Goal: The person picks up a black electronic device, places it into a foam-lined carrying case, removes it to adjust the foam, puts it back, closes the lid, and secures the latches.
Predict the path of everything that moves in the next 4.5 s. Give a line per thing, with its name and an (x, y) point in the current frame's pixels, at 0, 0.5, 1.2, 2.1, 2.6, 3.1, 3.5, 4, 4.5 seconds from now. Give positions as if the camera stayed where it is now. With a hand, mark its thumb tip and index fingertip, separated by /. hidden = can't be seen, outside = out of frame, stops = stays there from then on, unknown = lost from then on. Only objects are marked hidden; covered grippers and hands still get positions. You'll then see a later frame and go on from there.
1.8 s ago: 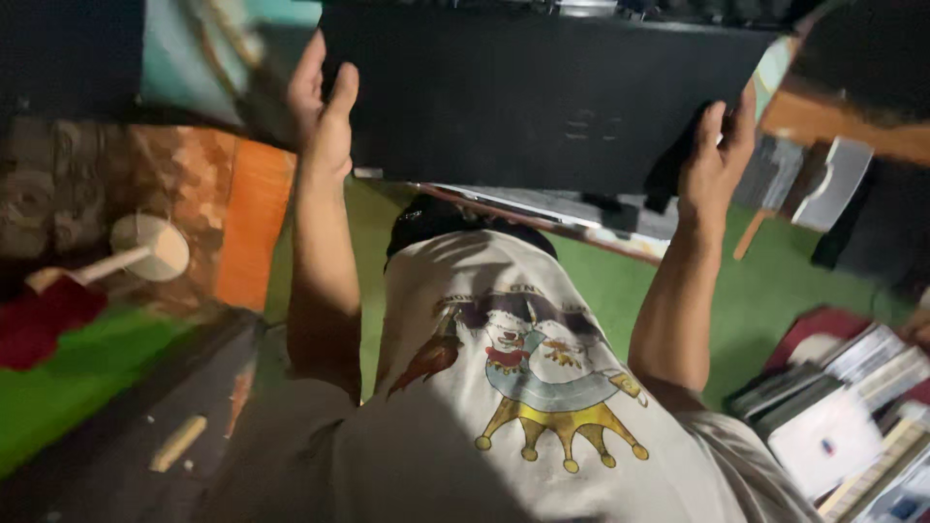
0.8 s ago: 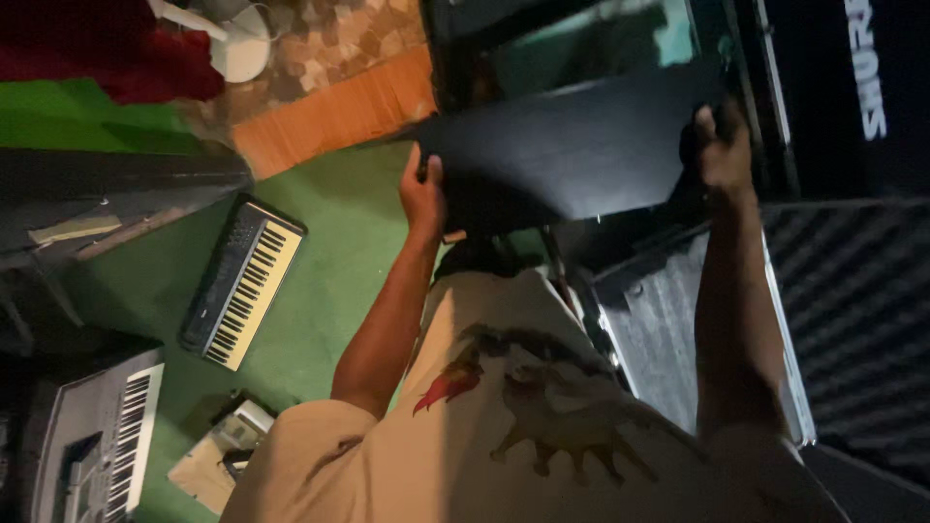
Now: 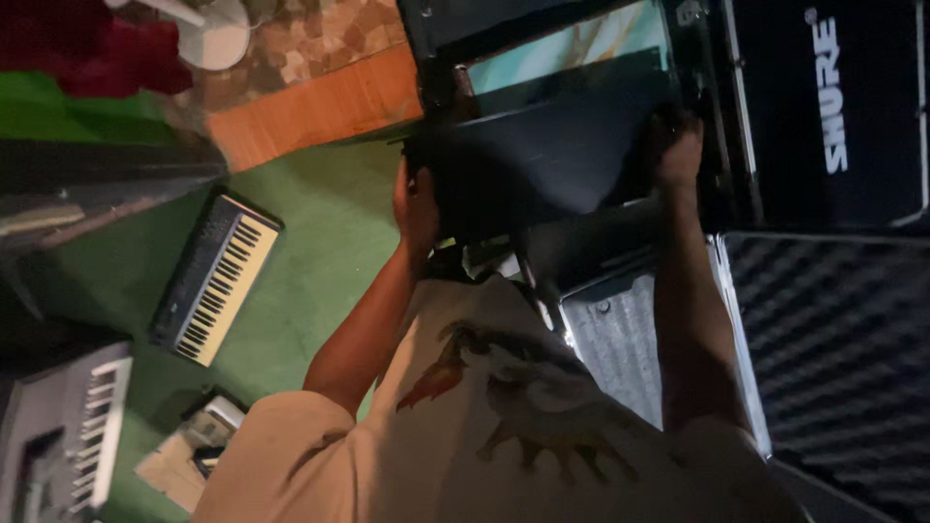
black Ashley rack device: (545, 157) (688, 162) stops
grey foam insert tray: (628, 341) (628, 341) (718, 307) (764, 313) (756, 392) outside (851, 353) (860, 292) (784, 278)
left hand: (426, 171)/(415, 149) (594, 178)/(591, 139) (850, 325)/(912, 331) unknown
right hand: (652, 117)/(665, 101) (711, 314)/(740, 293) (772, 454)/(808, 474) (830, 504)/outside (773, 452)/(802, 454) (746, 407)/(762, 397) (789, 477)/(796, 438) (808, 440)/(880, 492) (761, 434)/(802, 427)

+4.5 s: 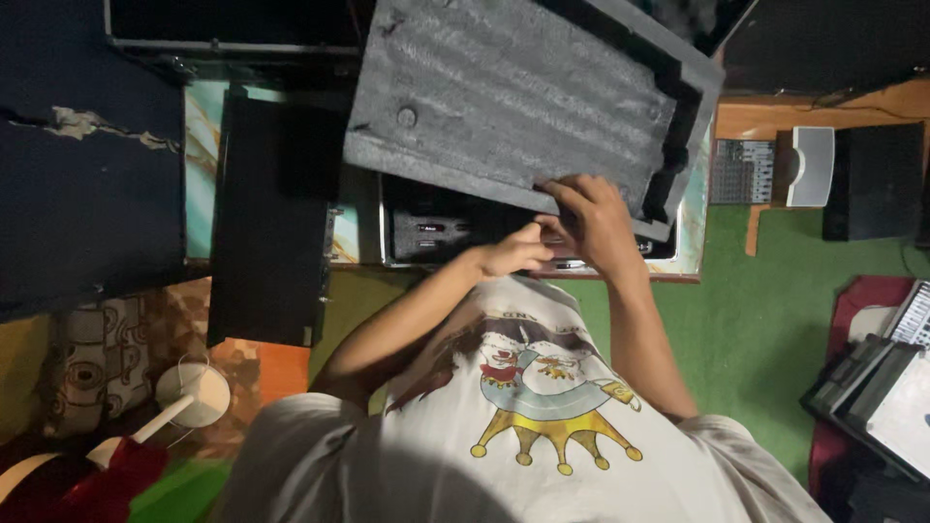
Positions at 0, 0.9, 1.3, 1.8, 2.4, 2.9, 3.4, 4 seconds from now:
grey foam insert tray: (530, 105) (549, 170) (550, 180) (541, 191) (542, 174) (529, 180) (535, 185) (557, 186)
left hand: (552, 250)/(562, 236) (502, 261)/(506, 233) (474, 158)/(456, 110) (472, 148)/(446, 91) (526, 202)/(535, 156) (495, 185)/(492, 135) (486, 180)/(471, 123) (513, 178)/(507, 125)
right hand: (543, 224)/(542, 187) (551, 256)/(547, 232) (620, 153)/(647, 107) (602, 149)/(652, 96) (542, 194)/(557, 147) (565, 181)/(592, 136) (575, 174)/(623, 127) (516, 176)/(529, 129)

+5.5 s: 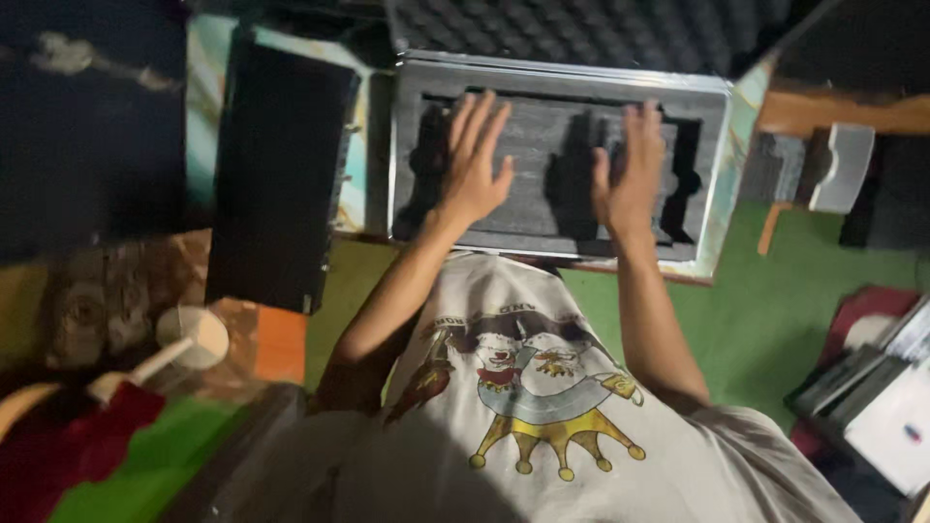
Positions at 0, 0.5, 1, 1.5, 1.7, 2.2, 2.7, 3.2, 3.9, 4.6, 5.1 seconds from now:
black Ashley rack device: (282, 177) (282, 177) (282, 177) (282, 177) (282, 177) (260, 216) (252, 217) (226, 238) (420, 162) (554, 168) (559, 155)
grey foam insert tray: (557, 164) (492, 155) (533, 165) (568, 175) stops
left hand: (508, 160)/(506, 104) (678, 173)/(717, 129) (565, 226)/(575, 175) (393, 240)/(373, 209) (259, 278)/(210, 273) (223, 309)/(200, 327) (212, 309)/(183, 331) (188, 330)/(142, 354) (271, 236)/(205, 191) (435, 185)/(388, 130) (443, 174)/(394, 117)
right hand: (597, 155)/(627, 110) (662, 186)/(714, 146) (581, 236)/(615, 191) (448, 240)/(452, 217) (341, 193)/(330, 175) (258, 145)/(259, 114) (245, 154)/(232, 109) (237, 162)/(213, 122) (506, 175)/(548, 112) (671, 207)/(712, 158) (679, 197)/(720, 146)

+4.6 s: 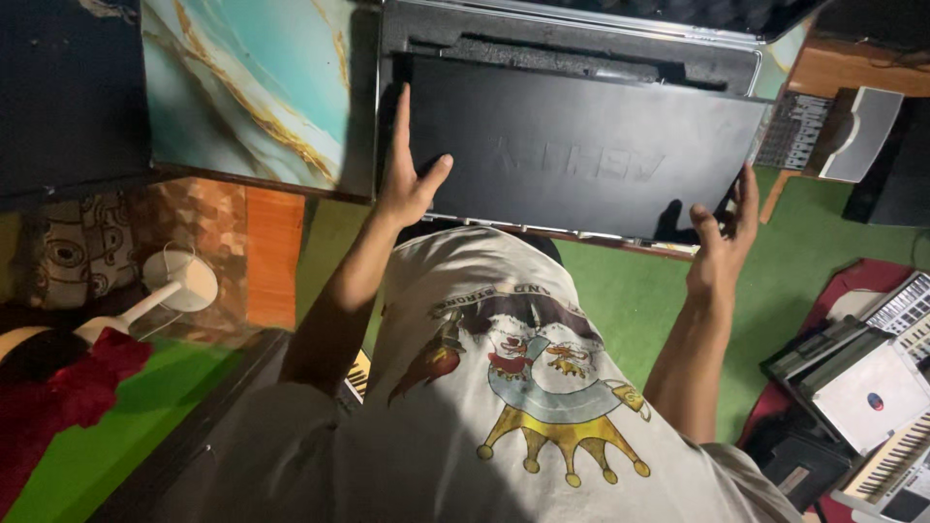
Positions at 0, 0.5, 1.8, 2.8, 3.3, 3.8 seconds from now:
black Ashley rack device: (574, 153) (579, 139) (567, 136) (563, 119) (576, 136) (580, 120)
left hand: (450, 159)/(404, 90) (460, 148)/(412, 76) (446, 131)/(401, 69) (424, 161)/(393, 125) (437, 144)/(406, 120) (444, 101)/(419, 54)
right hand: (695, 211)/(745, 164) (703, 202)/(754, 152) (681, 181)/(741, 141) (616, 84)/(630, 48) (534, 92)/(559, 48) unknown

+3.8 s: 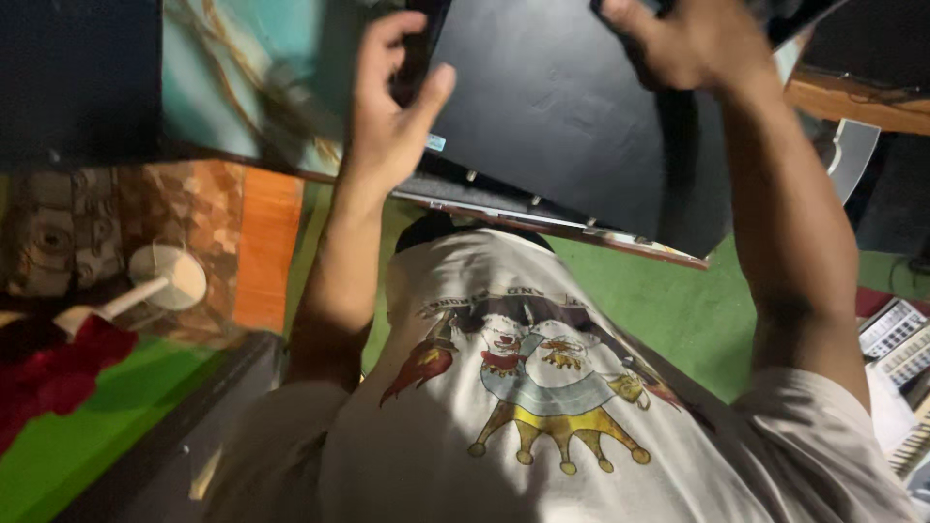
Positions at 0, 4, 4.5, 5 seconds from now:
black Ashley rack device: (581, 109) (597, 137) (576, 132) (557, 128)

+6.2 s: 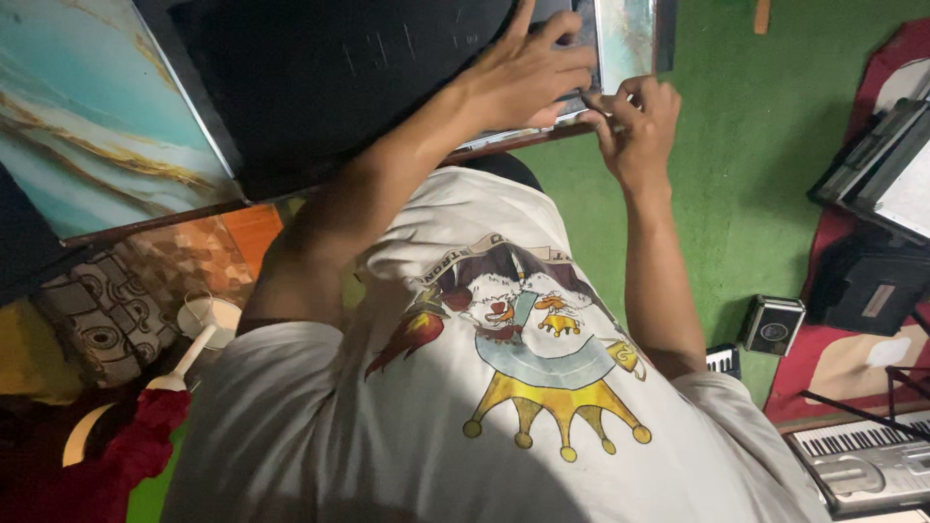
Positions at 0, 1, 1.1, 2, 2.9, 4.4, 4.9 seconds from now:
black Ashley rack device: (385, 70) (366, 69) (370, 66) (440, 47) (428, 36) (429, 17) (429, 17)
left hand: (555, 107)/(571, 83) (549, 95)/(571, 74) (552, 100)/(571, 75) (366, 40)/outside (244, 26)/outside unknown
right hand: (579, 115)/(591, 96) (589, 118)/(595, 107) (600, 107)/(604, 98) (483, 1)/outside outside unknown

